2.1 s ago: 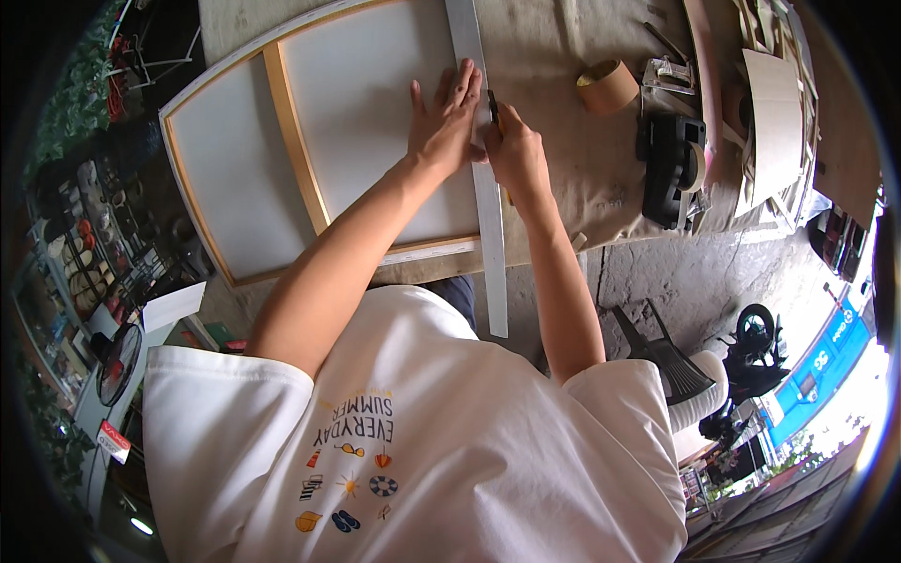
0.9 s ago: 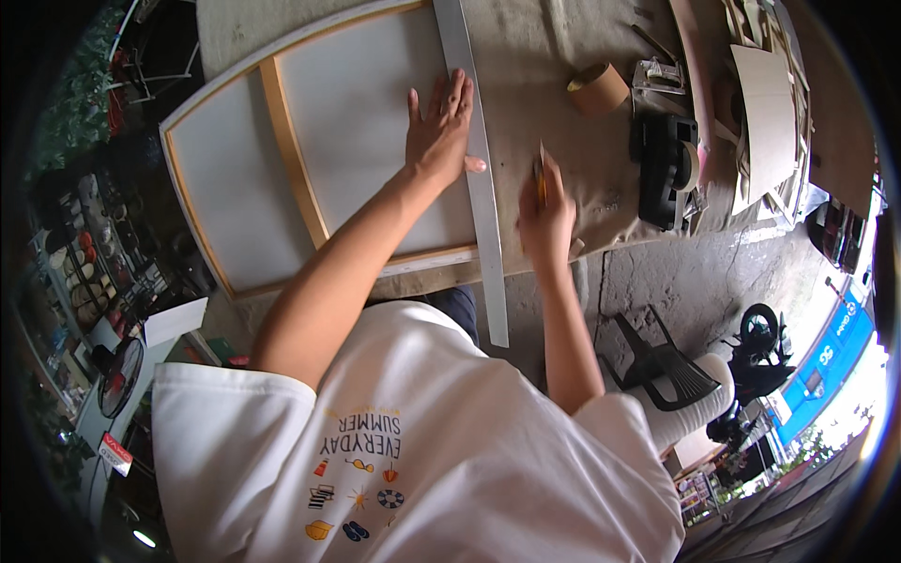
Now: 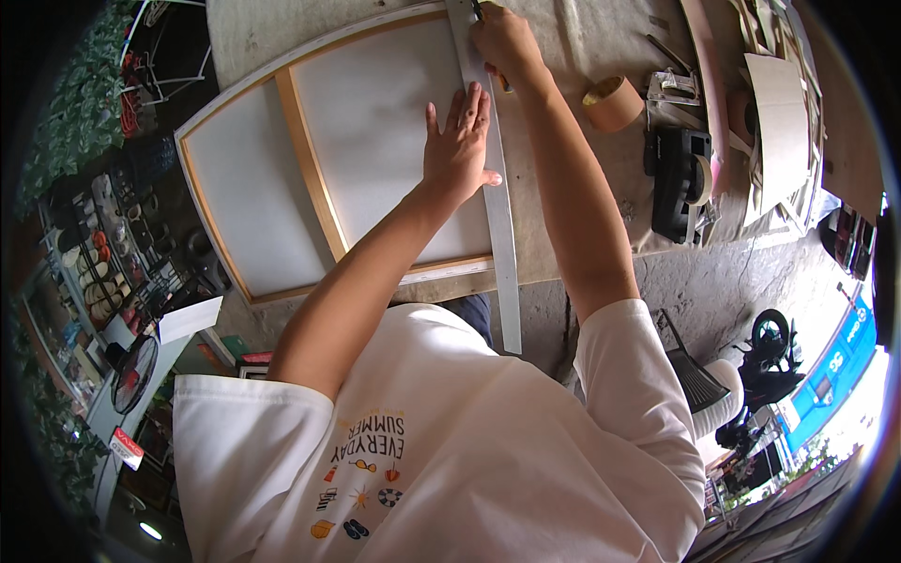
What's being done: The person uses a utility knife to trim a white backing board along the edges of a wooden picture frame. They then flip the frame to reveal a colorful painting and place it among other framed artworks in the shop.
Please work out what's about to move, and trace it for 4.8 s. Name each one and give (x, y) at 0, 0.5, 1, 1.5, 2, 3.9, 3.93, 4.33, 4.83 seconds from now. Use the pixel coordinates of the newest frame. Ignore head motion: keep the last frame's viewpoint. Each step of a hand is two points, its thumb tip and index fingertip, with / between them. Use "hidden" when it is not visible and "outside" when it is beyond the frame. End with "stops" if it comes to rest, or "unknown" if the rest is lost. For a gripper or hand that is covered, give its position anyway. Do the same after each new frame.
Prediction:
yellow utility knife: (483, 23) (487, 49) (496, 92) (504, 144) (515, 228) (526, 272) (525, 272) (526, 279) (514, 275)
long metal ruler: (495, 173) (494, 170) (494, 174) (495, 187) (495, 187) (576, 230) stops
right hand: (481, 23)/(475, 19) (486, 51)/(483, 43) (493, 97)/(495, 80) (501, 152)/(503, 136) (514, 236)/(515, 216) (510, 264)/(513, 270) (510, 264)/(512, 270) (520, 278)/(529, 270) (513, 288)/(520, 268)

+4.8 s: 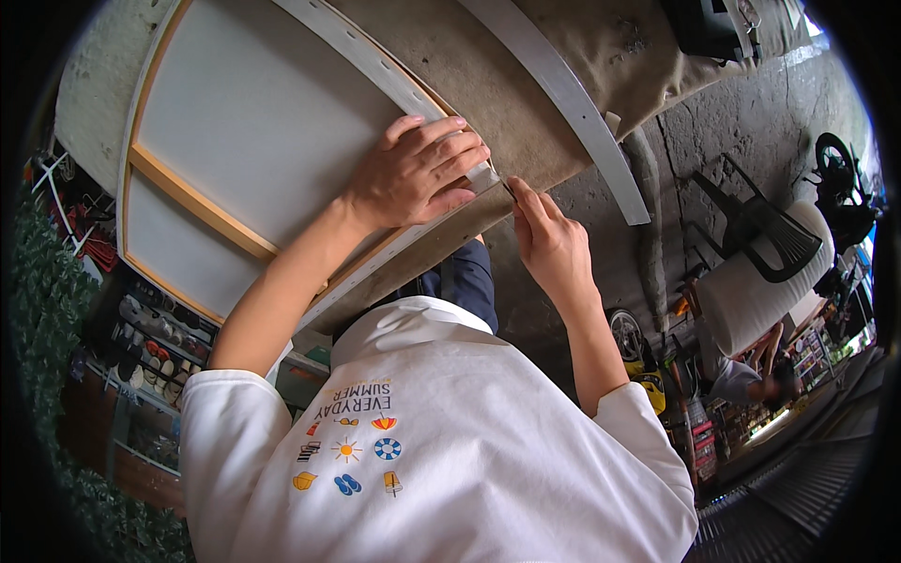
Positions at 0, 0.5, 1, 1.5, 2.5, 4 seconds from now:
yellow utility knife: (512, 194) (515, 197) (523, 182) (531, 167) (482, 96) (622, 55)
colorful canvas painting: (253, 158) (253, 158) (253, 158) (253, 158) (262, 161) (280, 151)
light wooden stretcher frame: (215, 211) (215, 211) (215, 211) (215, 211) (219, 218) (278, 155)
left hand: (472, 197)/(484, 154) (473, 194)/(486, 153) (476, 193)/(493, 152) (435, 111)/(422, 83) outside (174, 295)/(184, 302)
right hand: (519, 212)/(514, 182) (521, 220)/(517, 187) (540, 238)/(541, 208) (498, 172)/(519, 174) (466, 107)/(493, 100) (618, 74)/(639, 42)

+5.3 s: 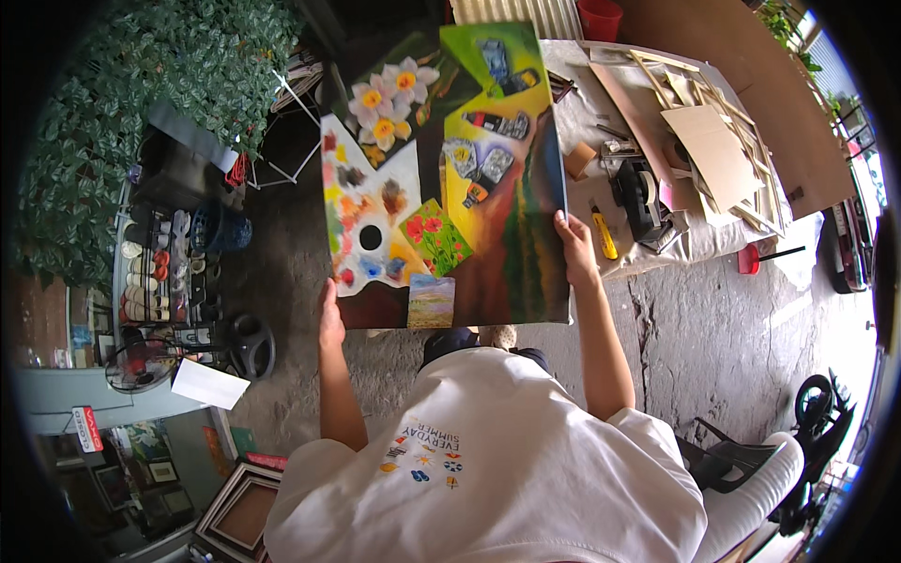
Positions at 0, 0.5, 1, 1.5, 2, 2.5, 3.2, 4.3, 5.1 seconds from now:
colorful canvas painting: (443, 183) (466, 223) (467, 225) (460, 222) (468, 226) (461, 199) (461, 210) (460, 179) (460, 179)
light wooden stretcher frame: (432, 232) (432, 232) (432, 232) (432, 232) (432, 232) (432, 232) (487, 340) (538, 321) outside
left hand: (325, 280)/(338, 275) (372, 327)/(378, 331) (375, 330)/(381, 332) (364, 241)/(375, 242) (356, 236)/(370, 230) (360, 196)/(377, 196) (437, 286)/(449, 287) (430, 227)/(445, 238) (392, 406)/(384, 409)
right hand: (558, 213)/(542, 219) (575, 295)/(581, 305) (581, 299)/(575, 305) (566, 243)/(555, 252) (579, 234)/(572, 236) (552, 202)/(550, 204) (509, 344)/(503, 349) (569, 475)/(555, 462) outside

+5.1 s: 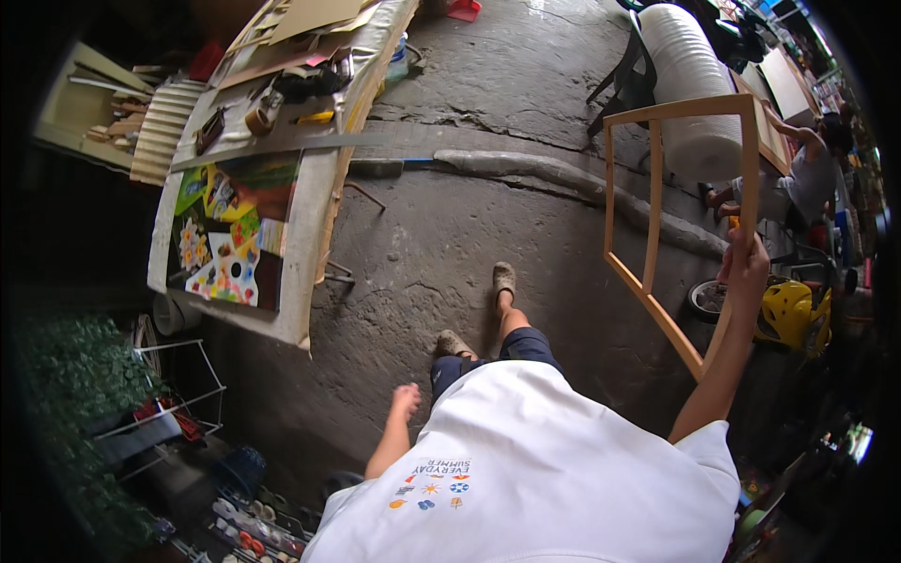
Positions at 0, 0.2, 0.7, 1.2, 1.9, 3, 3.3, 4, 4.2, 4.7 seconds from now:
light wooden stretcher frame: (656, 211) (636, 194) (582, 116) outside (304, 7) hidden hidden hidden hidden hidden
left hand: (414, 381)/(416, 390) (363, 321)/(365, 325) (439, 266)/(436, 272) (393, 243)/(398, 248) (554, 211)/(562, 211) (608, 300)/(607, 297) (627, 263)/(621, 259) (724, 365)/(720, 364) (729, 371)/(724, 369) (736, 383)/(733, 381)
right hand: (735, 232)/(730, 242) (694, 214)/(691, 224) (648, 135)/(653, 147) (541, 0)/(525, 5) (407, 14)/(410, 6) (457, 311)/(447, 302) (526, 416)/(517, 412) (648, 447)/(641, 448) (659, 451)/(652, 452) (711, 504)/(706, 510)

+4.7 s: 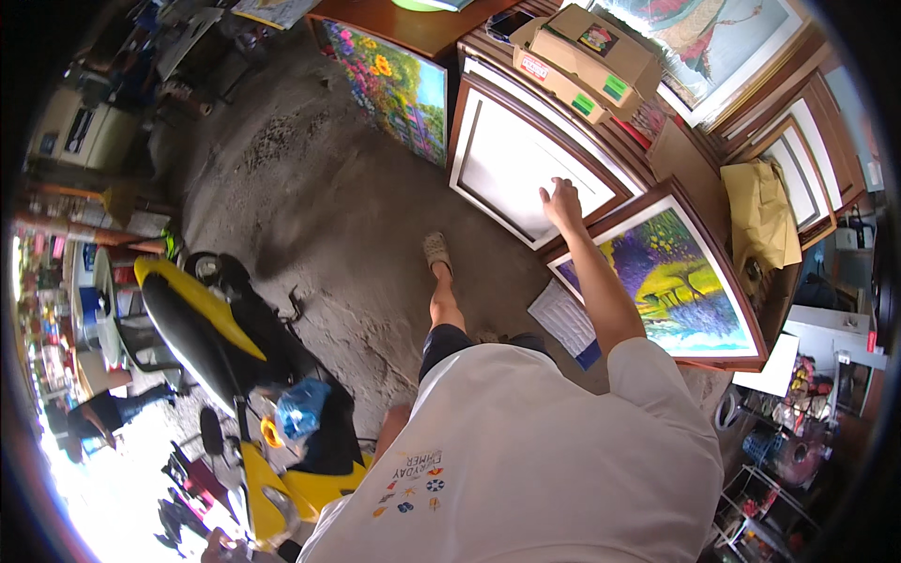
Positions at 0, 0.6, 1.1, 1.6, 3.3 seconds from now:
white backing board: (521, 166) (521, 166) (521, 166) (522, 166) (785, 389)
brown picture frame with white liner: (528, 169) (517, 170) (513, 179) (478, 220) (513, 187)
left hand: (403, 405)/(407, 407) (382, 192)/(384, 200) (503, 168)/(499, 179) (486, 203)/(478, 211) (528, 141)/(526, 150)
right hand: (541, 189)/(554, 179) (554, 160)/(567, 145) (544, 163)/(552, 162) (533, 186)/(550, 169) unknown

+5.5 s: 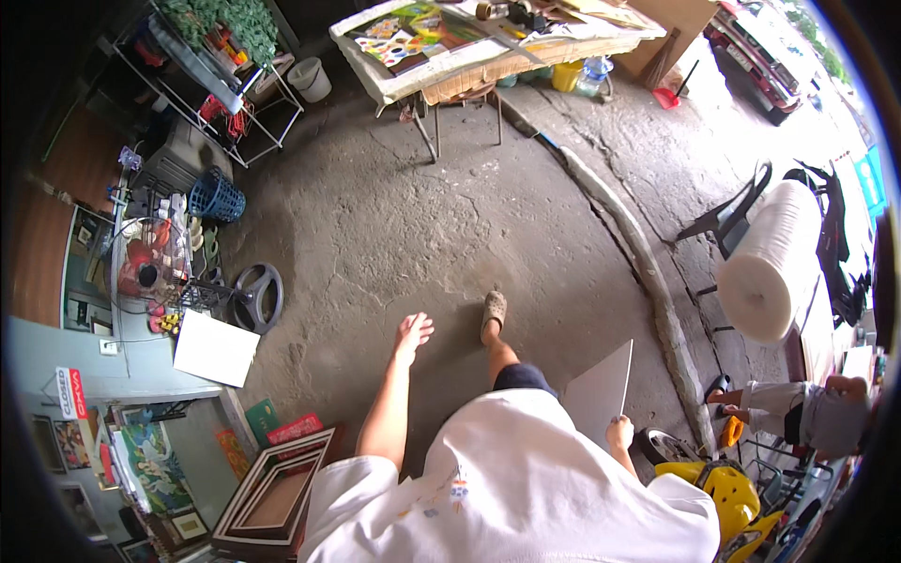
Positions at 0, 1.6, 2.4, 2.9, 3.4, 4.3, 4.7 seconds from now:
colorful canvas painting: (412, 34) outside (445, 62) (445, 61) (442, 65) (444, 69) (447, 52)
white backing board: (597, 397) (525, 88) (524, 84) (443, 133) (527, 99) (531, 92) hidden
left hand: (419, 319)/(423, 323) outside (440, 112)/(446, 120) (392, 128)/(387, 135) (402, 136)/(402, 144) (401, 138)/(403, 143) (414, 92)/(416, 96)
right hand: (613, 422)/(615, 423) (582, 130)/(580, 129) (537, 86)/(539, 96) (523, 83)/(524, 92) (533, 96)/(536, 100) (534, 87)/(532, 94) (507, 81)/(493, 96)

